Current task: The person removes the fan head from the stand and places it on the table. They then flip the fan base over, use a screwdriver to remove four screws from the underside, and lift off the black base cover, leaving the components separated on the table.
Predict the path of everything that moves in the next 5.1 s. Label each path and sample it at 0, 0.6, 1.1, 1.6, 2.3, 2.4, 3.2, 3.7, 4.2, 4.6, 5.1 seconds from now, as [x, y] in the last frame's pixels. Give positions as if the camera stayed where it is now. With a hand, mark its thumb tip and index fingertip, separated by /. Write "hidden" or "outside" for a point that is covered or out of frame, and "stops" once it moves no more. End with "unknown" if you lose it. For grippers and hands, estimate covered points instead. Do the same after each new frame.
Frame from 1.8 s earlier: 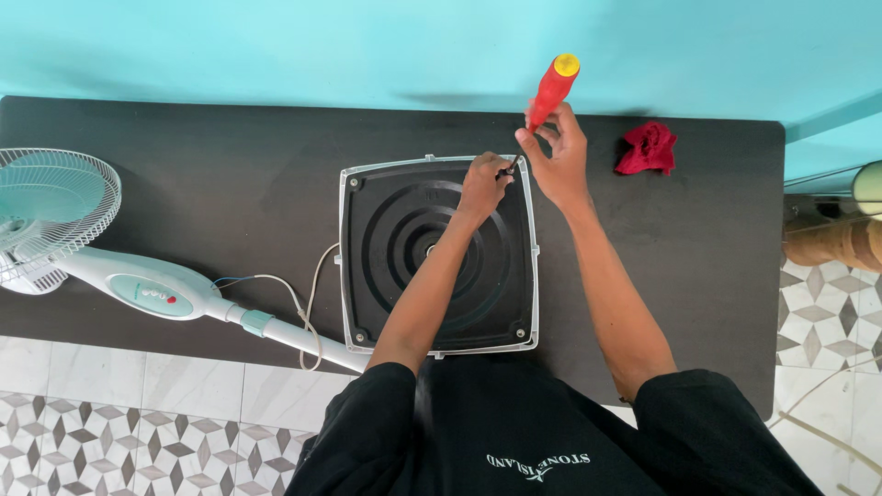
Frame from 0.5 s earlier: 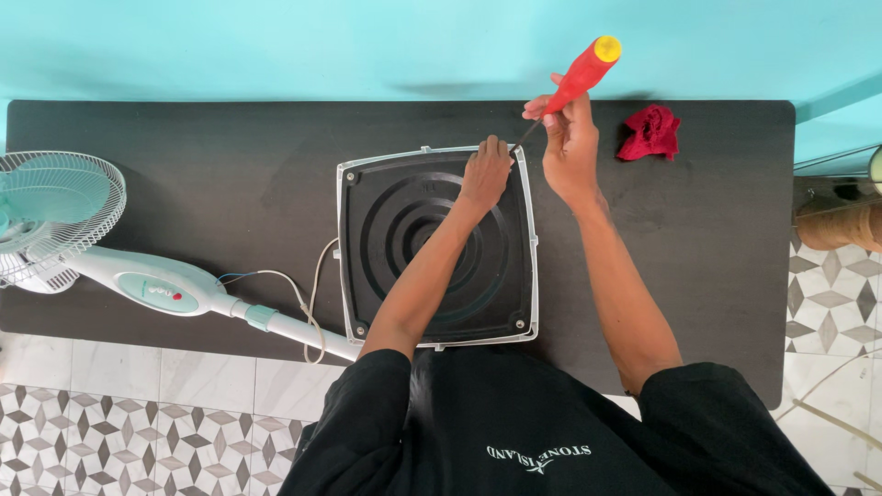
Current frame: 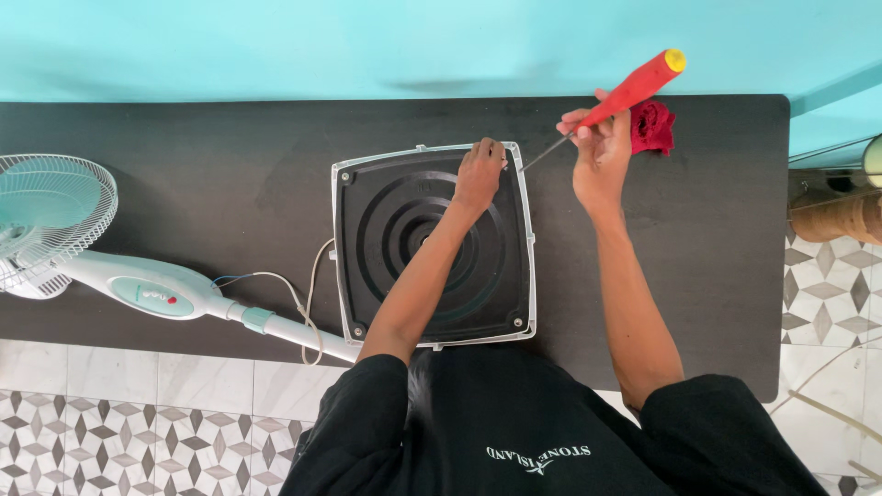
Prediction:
red screwdriver with yellow cap: [616, 102] [615, 136] [598, 177] [620, 221] [636, 200] [640, 196] [597, 258] [588, 270] [567, 304] [574, 348] [571, 350]
small metal screw: [504, 164] [500, 167] [542, 194] [562, 201] [593, 213] stops
left hand: [504, 162]/[500, 154] [500, 171]/[501, 163] [542, 197]/[541, 188] [566, 211]/[569, 213] [543, 271]/[543, 263] [536, 298]/[537, 283] [529, 316]/[529, 309] [524, 313]/[525, 307] [527, 318]/[530, 306] [532, 317]/[532, 306] [537, 325]/[533, 307]
right hand: [580, 121]/[599, 91] [586, 160]/[600, 134] [582, 204]/[591, 184] [603, 242]/[618, 225] [620, 220]/[629, 207] [613, 220]/[628, 205] [569, 284]/[587, 258] [558, 295]/[578, 273] [537, 320]/[553, 303] [568, 358]/[569, 341] [569, 365]/[581, 327]

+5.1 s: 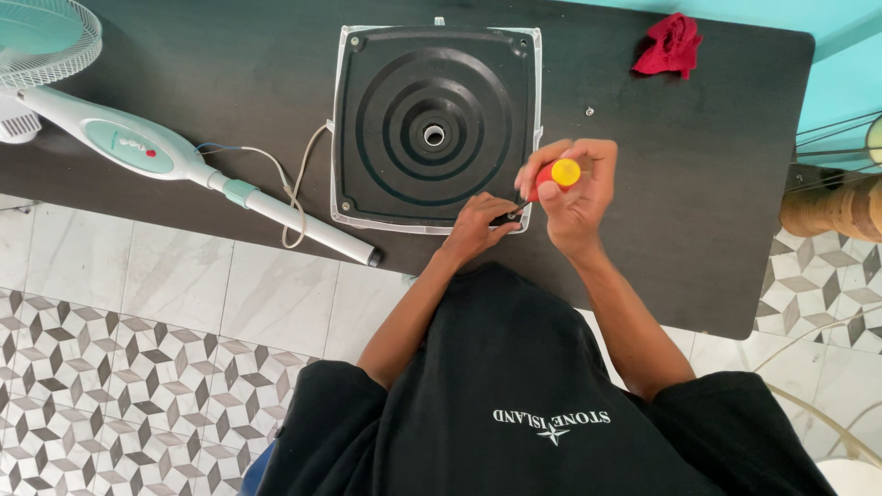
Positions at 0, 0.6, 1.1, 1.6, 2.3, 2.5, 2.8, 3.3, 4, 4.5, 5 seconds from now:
red screwdriver with yellow cap: [551, 180] [553, 173] [546, 178] [555, 187] [551, 178] [545, 194] [512, 170] [553, 175] [582, 190] [546, 187] [553, 193]
left hand: [519, 229]/[518, 210] [524, 210]/[529, 195] [528, 211]/[524, 197] [527, 213]/[526, 199] [526, 211]/[527, 195] [531, 211]/[522, 202] [523, 208]/[512, 199] [522, 208]/[526, 192] [530, 213]/[530, 196] [529, 215]/[517, 204] [531, 218]/[532, 203]
right hand: [547, 189]/[565, 163] [606, 167]/[555, 147] [546, 189]/[557, 152] [556, 208]/[557, 154] [566, 175]/[546, 160] [579, 186]/[555, 161] [517, 214]/[554, 174] [551, 182]/[553, 159] [538, 193]/[561, 175] [536, 208]/[567, 157] [566, 217]/[568, 168]

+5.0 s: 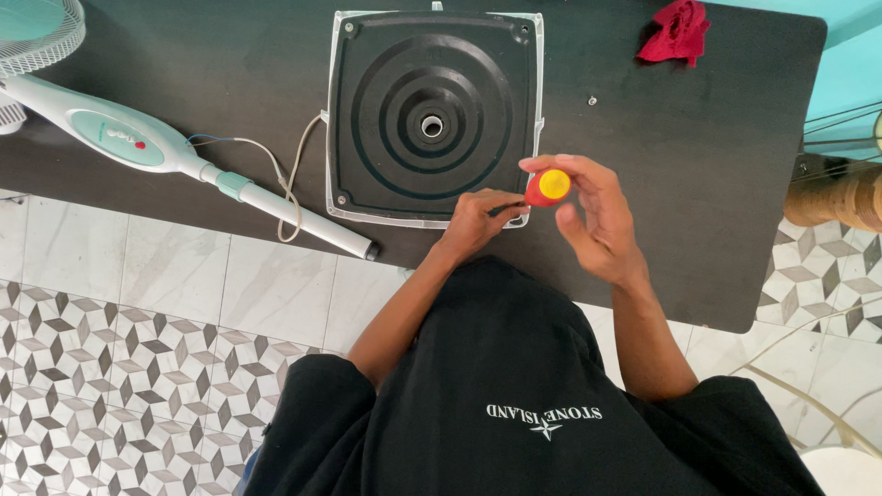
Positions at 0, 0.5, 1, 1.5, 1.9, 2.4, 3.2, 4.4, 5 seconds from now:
red screwdriver with yellow cap: [544, 190] [564, 183] [572, 198] [558, 194] [564, 189] [559, 193] [572, 174] [544, 178] [589, 183]
right hand: [557, 215]/[560, 164] [571, 190]/[593, 150] [529, 206]/[577, 150] [538, 205]/[576, 169] [537, 216]/[591, 160] [528, 203]/[555, 170] [552, 197]/[571, 160] [526, 195]/[525, 175] [555, 198]/[551, 183]

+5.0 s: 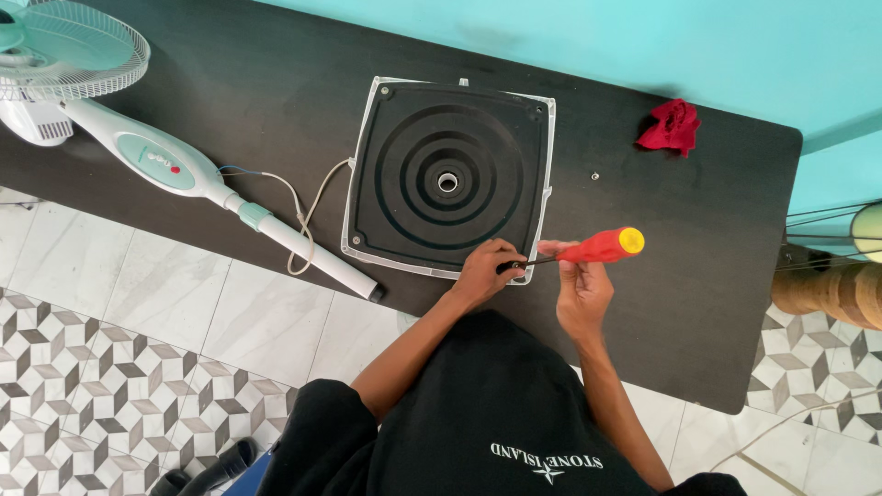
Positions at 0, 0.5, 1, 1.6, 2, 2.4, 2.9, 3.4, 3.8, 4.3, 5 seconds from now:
red screwdriver with yellow cap: [593, 249] [626, 244] [621, 235] [605, 243] [622, 228] [632, 223] [655, 193] [629, 199] [459, 209] [402, 217] [366, 224]
small metal screw: [514, 266] [518, 270] [524, 270] [542, 269] [562, 244] [577, 224] [593, 204] stops
left hand: [522, 274]/[522, 262] [525, 273]/[519, 265] [531, 268]/[522, 262] [543, 273]/[542, 268] [584, 218]/[589, 217] [589, 220]/[595, 214] [598, 214]/[597, 206] [369, 235]/[360, 225] [348, 255]/[342, 238] [343, 261]/[344, 250] [344, 263]/[345, 250]
right hand: [562, 259]/[559, 246] [592, 254]/[591, 241] [607, 254]/[605, 242] [598, 260]/[600, 254] [614, 244]/[620, 238] [622, 242]/[629, 238] [634, 213]/[648, 207] [589, 185]/[611, 173] [427, 214]/[436, 208] [370, 223]/[386, 213] [334, 231]/[347, 220]

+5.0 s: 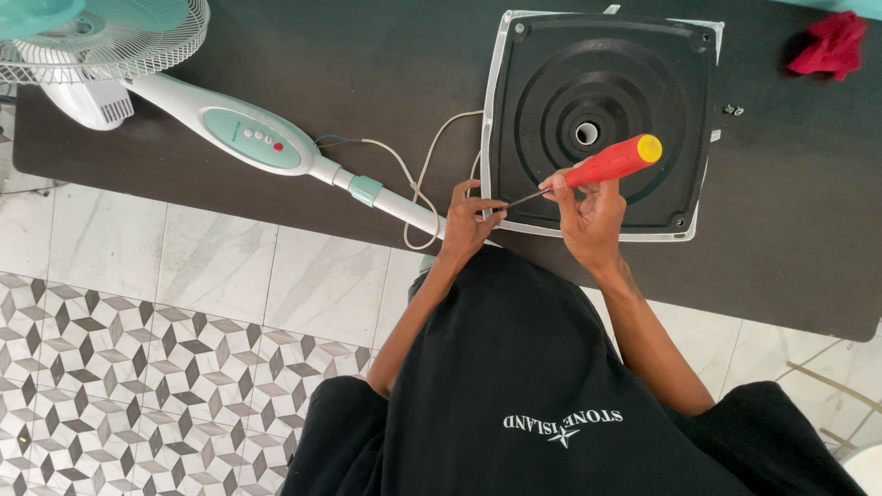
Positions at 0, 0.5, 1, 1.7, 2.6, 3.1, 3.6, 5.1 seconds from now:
red screwdriver with yellow cap: [598, 168] [581, 176] [561, 183] [548, 196] [547, 205] [542, 205] [542, 190] [506, 206]
left hand: [503, 215]/[503, 201] [502, 212]/[502, 199] [502, 213]/[502, 200] [501, 214]/[500, 202] [501, 214]/[503, 203] [501, 213]/[505, 200] [503, 204]/[511, 154] [526, 228]/[506, 188]
right hand: [555, 180]/[569, 167] [544, 187]/[552, 177] [527, 191]/[534, 182] [517, 199]/[526, 189] [510, 205]/[519, 201] [506, 199]/[519, 201] [506, 205]/[517, 192] [514, 217]/[520, 184]

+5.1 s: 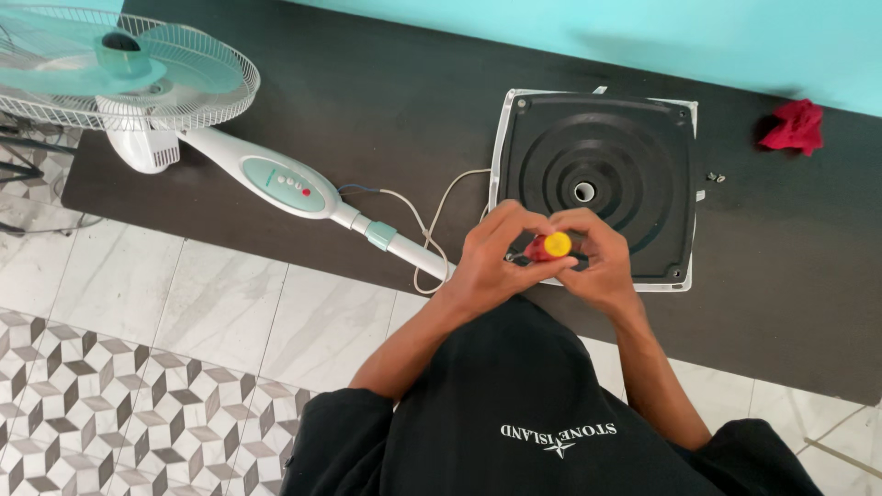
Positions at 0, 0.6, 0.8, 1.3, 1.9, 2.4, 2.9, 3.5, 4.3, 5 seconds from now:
red screwdriver with yellow cap: [546, 248] [524, 249] [528, 251] [534, 254] [533, 262] [535, 258] [529, 272] [533, 269] [537, 260] [543, 248]
left hand: [568, 265]/[553, 228] [529, 267]/[537, 227] [542, 269]/[520, 236] [535, 273]/[555, 231] [544, 280]/[560, 242] [569, 270]/[547, 242] [556, 284]/[547, 252] [546, 286]/[543, 247] [545, 272]/[530, 241] [550, 267]/[537, 239]
right hand: [548, 261]/[554, 231] [529, 258]/[519, 231] [510, 274]/[520, 236] [522, 263]/[524, 229] [536, 268]/[536, 236] [527, 268]/[547, 250] [516, 286]/[533, 254] [532, 281]/[533, 254] [518, 289]/[531, 252] [522, 278]/[525, 253]

